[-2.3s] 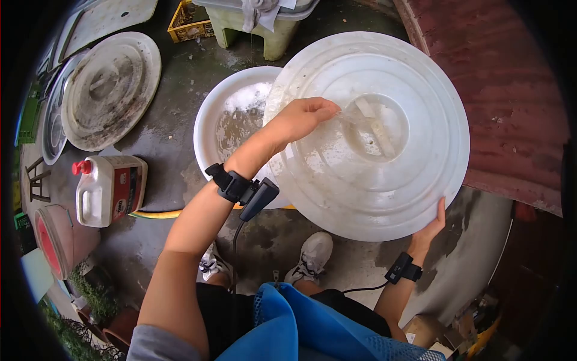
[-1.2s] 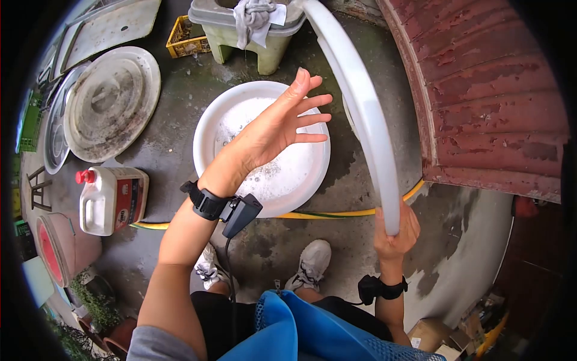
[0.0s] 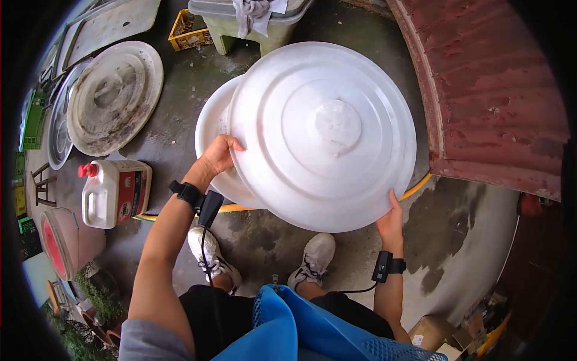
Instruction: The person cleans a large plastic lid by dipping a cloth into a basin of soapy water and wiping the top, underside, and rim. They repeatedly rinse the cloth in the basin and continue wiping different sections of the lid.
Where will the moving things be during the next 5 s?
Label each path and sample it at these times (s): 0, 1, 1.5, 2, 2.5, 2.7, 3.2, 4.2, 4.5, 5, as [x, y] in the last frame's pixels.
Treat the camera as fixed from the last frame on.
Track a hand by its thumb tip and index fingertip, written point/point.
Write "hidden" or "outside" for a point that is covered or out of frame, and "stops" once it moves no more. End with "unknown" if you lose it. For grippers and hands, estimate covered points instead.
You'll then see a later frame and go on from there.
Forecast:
large round white plastic lid: [325, 135] [393, 136] [377, 136] [368, 136] [376, 128] [376, 128] [369, 131] [376, 140] [364, 117] [204, 43]
small white washcloth: hidden hidden [249, 131] [299, 51] [461, 63] [434, 36] [273, 86] hidden hidden hidden
left hand: [241, 148]/[253, 137] [260, 166]/[276, 143] [242, 147]/[249, 131] [301, 55]/[294, 47] [454, 85]/[468, 75] [427, 55]/[439, 40] [266, 101]/[275, 83] [261, 130]/[256, 131] [233, 91]/[254, 105] [83, 110]/[98, 96]
right hand: [396, 189]/[385, 183] [495, 213]/[485, 206] [482, 201]/[470, 191] [471, 201]/[467, 188] [467, 202]/[467, 187] [464, 205]/[466, 190] [459, 199]/[458, 186] [475, 205]/[468, 194] [472, 204]/[464, 188] [365, 94]/[359, 91]

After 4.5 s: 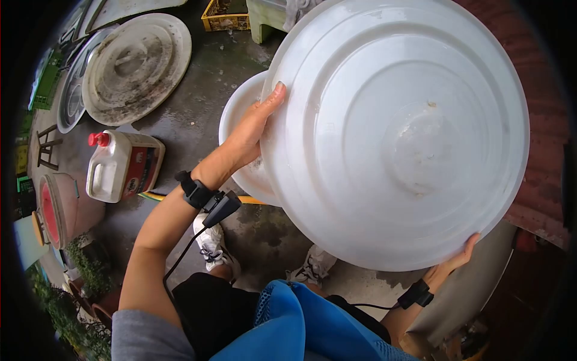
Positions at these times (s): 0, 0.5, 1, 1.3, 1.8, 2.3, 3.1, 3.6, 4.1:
large round white plastic lid: [398, 135] [252, 28] [196, 53] [216, 74] [229, 94] [230, 77] [224, 70] [227, 69] [232, 69]
small white washcloth: hidden hidden hidden [342, 155] [345, 67] [346, 101] [347, 140] [185, 23] [330, 22]
left hand: [281, 84]/[293, 101] [107, 73]/[126, 62] [85, 123]/[100, 112] [107, 132]/[124, 122] [121, 154]/[139, 140] [120, 129]/[138, 116] [120, 126]/[139, 117] [124, 124]/[144, 117] [130, 121]/[151, 117]
right hand: [478, 232]/[472, 215] [402, 113]/[395, 108] [285, 136]/[282, 121] [348, 151]/[346, 136] [362, 77]/[371, 51] [361, 103]/[367, 93] [352, 129]/[353, 120] [211, 39]/[199, 36] [323, 26]/[327, 13]

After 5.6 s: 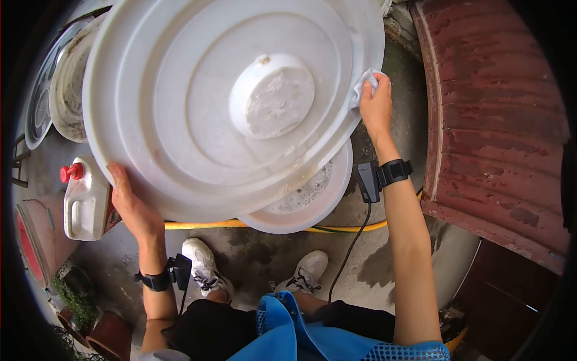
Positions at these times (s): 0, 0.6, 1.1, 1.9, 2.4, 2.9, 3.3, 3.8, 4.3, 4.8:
large round white plastic lid: [239, 97] [231, 100] [230, 99] [228, 101] [230, 107] [229, 112] [228, 111] [229, 117] [222, 110] [237, 102]
small white washcloth: [365, 88] [348, 113] [330, 140] [318, 151] [279, 209] [163, 126] [223, 185] [94, 173] [284, 204] [296, 208]
left hand: [110, 168]/[128, 153] [94, 178]/[115, 159] [97, 175]/[119, 155] [102, 169]/[119, 151] [107, 168]/[128, 152] [116, 170]/[137, 156] [118, 167]/[139, 153] [124, 173]/[139, 157] [101, 161]/[118, 142] [102, 151]/[118, 133]
right hand: [366, 83]/[373, 76] [297, 195]/[297, 181] [322, 143]/[333, 129] [313, 160]/[319, 142] [290, 206]/[293, 196] [188, 123]/[196, 88] [247, 197]/[235, 190] [131, 179]/[114, 156] [303, 208]/[297, 198] [340, 144]/[330, 142]

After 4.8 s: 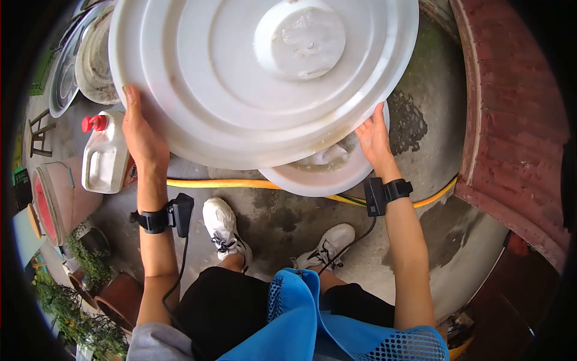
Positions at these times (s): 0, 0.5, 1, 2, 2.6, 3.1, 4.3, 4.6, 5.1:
large round white plastic lid: [269, 50] [391, 51] [416, 78] [400, 83] [403, 78] [408, 82] stops
small white washcloth: [328, 157] [328, 157] [316, 151] [427, 79] [431, 119] [289, 108] [424, 113] [420, 101] [405, 89]
left hand: [124, 90]/[144, 78] [258, 104]/[258, 100] [301, 153]/[307, 145] [381, 88]/[402, 76] [400, 105]/[408, 96] [273, 131]/[278, 120] [395, 117]/[403, 107] [381, 90]/[386, 74] [384, 87]/[384, 67]
right hand: [377, 106]/[366, 106] [491, 139]/[477, 127] [498, 171]/[484, 157] [481, 174]/[470, 161] [485, 172]/[476, 160] [491, 177]/[482, 164] stops

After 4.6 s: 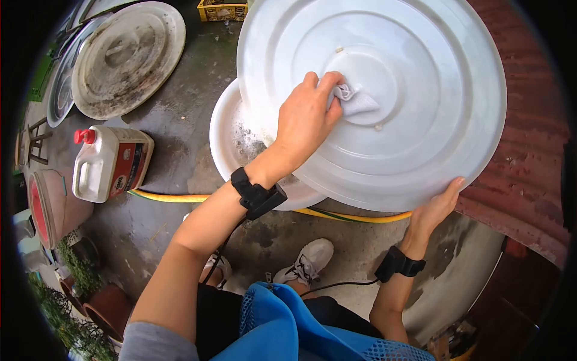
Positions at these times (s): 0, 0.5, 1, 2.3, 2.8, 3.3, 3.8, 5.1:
large round white plastic lid: [370, 92] [368, 92] [368, 92] [384, 100] [375, 105] [379, 102] [378, 105] [373, 107]
small white washcloth: [353, 100] [337, 91] [331, 72] [415, 98] [438, 117] [292, 114] [271, 103] [264, 140]
left hand: [331, 98]/[334, 82] [334, 95]/[331, 75] [332, 106]/[344, 94] [404, 138]/[420, 135] [423, 150]/[443, 139] [275, 109]/[277, 98] [264, 112]/[259, 100] [253, 129]/[248, 122]
right hand: [464, 179]/[455, 167] [463, 179]/[454, 167] [463, 179]/[453, 167] [498, 181]/[486, 166] [522, 187]/[516, 172] [533, 195]/[517, 171] [529, 202]/[516, 177] [514, 186]/[508, 167]

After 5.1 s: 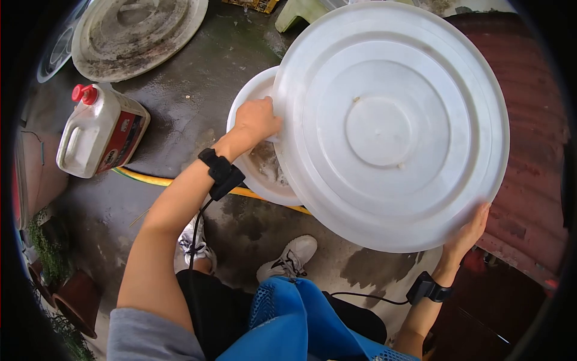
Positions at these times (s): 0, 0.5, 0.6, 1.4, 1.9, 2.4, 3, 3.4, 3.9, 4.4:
large round white plastic lid: [389, 128] [401, 138] [403, 139] [417, 135] [375, 77] [281, 12] [285, 30] [324, 36] [434, 115] [382, 194]
small white washcloth: [273, 135] [377, 136] [360, 130] [270, 159] [270, 159] [270, 159] [337, 150] [290, 158] [327, 187] hidden
left hand: [273, 123]/[268, 115] [371, 153]/[384, 142] [358, 138]/[369, 127] [291, 123]/[275, 109] [220, 39]/[241, 50] [95, 38]/[120, 25] [129, 38]/[153, 32] [161, 23]/[184, 24] [285, 84]/[280, 66] [311, 186]/[318, 160]
right hand: [487, 205]/[483, 192] [499, 226]/[497, 212] [496, 225]/[501, 211] [507, 243]/[501, 222] [452, 177]/[440, 165] [287, 154]/[291, 134] [326, 153]/[336, 136] [278, 166]/[273, 147] [487, 185]/[463, 158] [477, 233]/[463, 209]

